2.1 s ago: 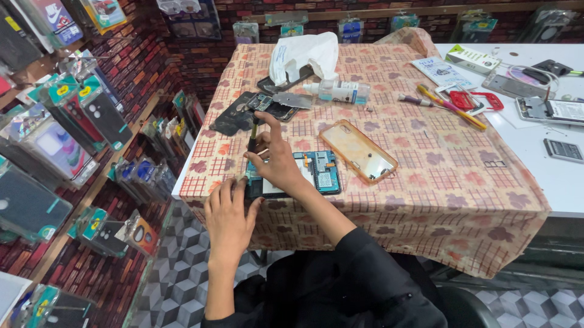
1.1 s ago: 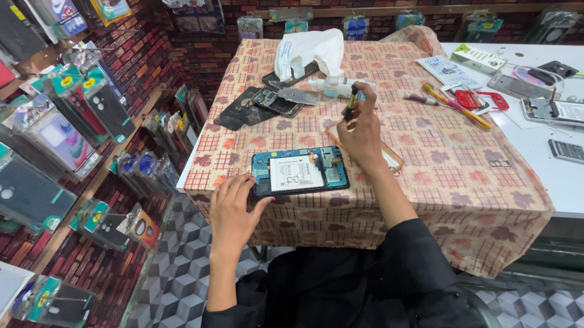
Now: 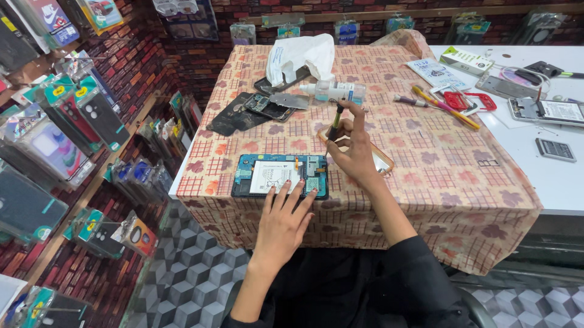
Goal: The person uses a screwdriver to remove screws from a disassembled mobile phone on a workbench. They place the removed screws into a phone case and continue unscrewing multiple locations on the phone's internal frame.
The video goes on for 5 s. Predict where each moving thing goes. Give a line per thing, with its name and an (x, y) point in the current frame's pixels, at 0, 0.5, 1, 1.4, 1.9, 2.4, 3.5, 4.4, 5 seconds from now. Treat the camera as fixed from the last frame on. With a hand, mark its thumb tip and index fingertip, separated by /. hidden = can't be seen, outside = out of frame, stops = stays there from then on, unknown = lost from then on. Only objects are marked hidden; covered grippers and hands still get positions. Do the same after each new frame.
right hand: (329, 142)/(344, 104) (322, 141)/(337, 107) (322, 146)/(331, 111) (325, 142)/(332, 110) (324, 134)/(339, 106) (321, 141)/(337, 109) (324, 139)/(336, 111) (330, 140)/(332, 120) (326, 154)/(328, 151)

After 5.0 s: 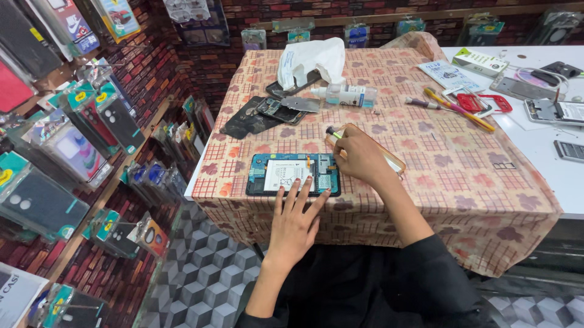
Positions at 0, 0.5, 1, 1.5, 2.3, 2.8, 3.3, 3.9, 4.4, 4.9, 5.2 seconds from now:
black and green screwdriver: (339, 138) (332, 140) (334, 138) (336, 140) (331, 142) (325, 145) (333, 137) (362, 121) (349, 154) (342, 153) (343, 153)
right hand: (337, 156)/(339, 153) (337, 157)/(334, 143) (338, 156)/(329, 137) (340, 156)/(337, 145) (336, 154)/(337, 146) (334, 154)/(336, 149) (337, 156)/(338, 147) (363, 137)/(358, 135) (339, 161)/(356, 129) stops

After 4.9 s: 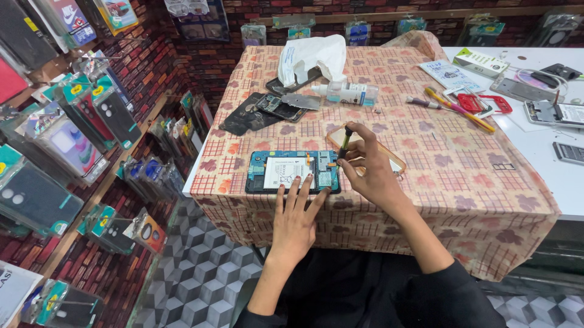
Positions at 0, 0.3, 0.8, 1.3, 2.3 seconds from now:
right hand: (340, 162)/(352, 124) (341, 163)/(355, 126) (341, 163)/(353, 125) (330, 169)/(343, 133) (326, 170)/(333, 133)

